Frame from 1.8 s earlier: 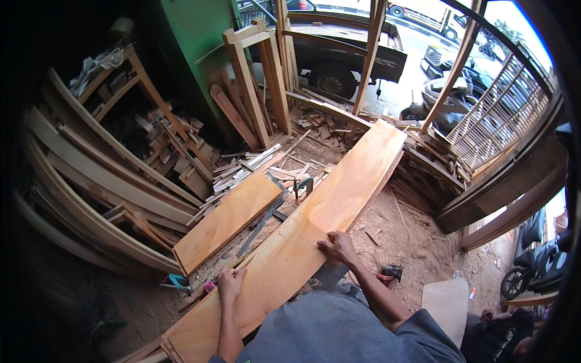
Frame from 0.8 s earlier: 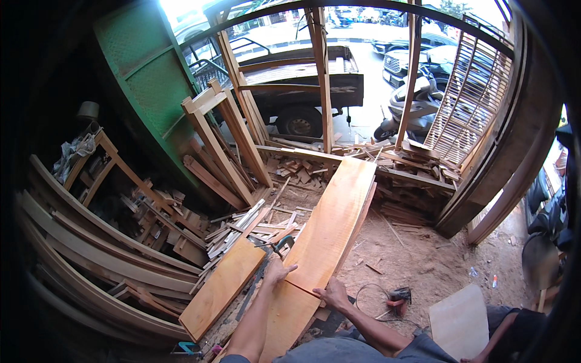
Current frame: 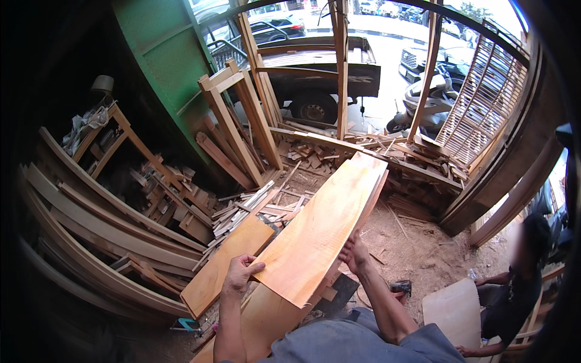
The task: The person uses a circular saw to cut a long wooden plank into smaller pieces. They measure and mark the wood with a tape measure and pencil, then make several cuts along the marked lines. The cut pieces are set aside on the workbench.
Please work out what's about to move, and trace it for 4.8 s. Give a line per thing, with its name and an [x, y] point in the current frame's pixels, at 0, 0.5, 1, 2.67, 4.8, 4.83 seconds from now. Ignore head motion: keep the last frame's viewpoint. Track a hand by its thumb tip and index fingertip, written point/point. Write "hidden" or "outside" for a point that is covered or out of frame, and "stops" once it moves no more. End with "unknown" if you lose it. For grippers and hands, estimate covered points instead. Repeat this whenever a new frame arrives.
wide orange-yellow wooden plank: [325, 223] [266, 276] [270, 300] [274, 308] [277, 305] [278, 304]
left hand: [264, 264]/[260, 261] [185, 310]/[191, 309] [202, 344]/[207, 344] [231, 329]/[226, 328] [216, 327]/[216, 336] [216, 326]/[217, 335]
right hand: [354, 229]/[340, 240] [289, 270]/[294, 266] [319, 281]/[325, 281] [342, 250]/[341, 253] [264, 323]/[265, 299] [264, 322]/[265, 298]

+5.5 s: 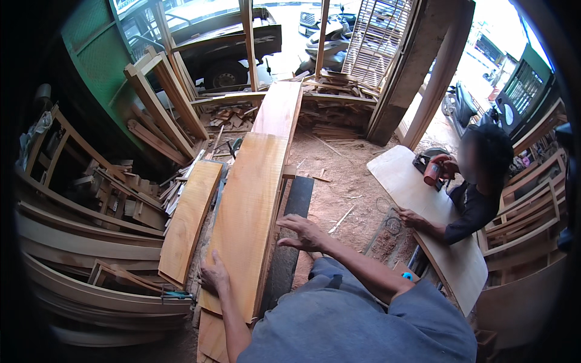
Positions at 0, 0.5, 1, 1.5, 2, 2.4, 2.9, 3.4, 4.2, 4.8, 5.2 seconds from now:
left hand: [214, 252]/[207, 261] [217, 251]/[204, 256] [211, 290]/[195, 293] [204, 287]/[198, 295] stops
right hand: [280, 245]/[278, 223] [316, 278]/[320, 270] [283, 246]/[289, 233] [228, 226]/[242, 200] stops

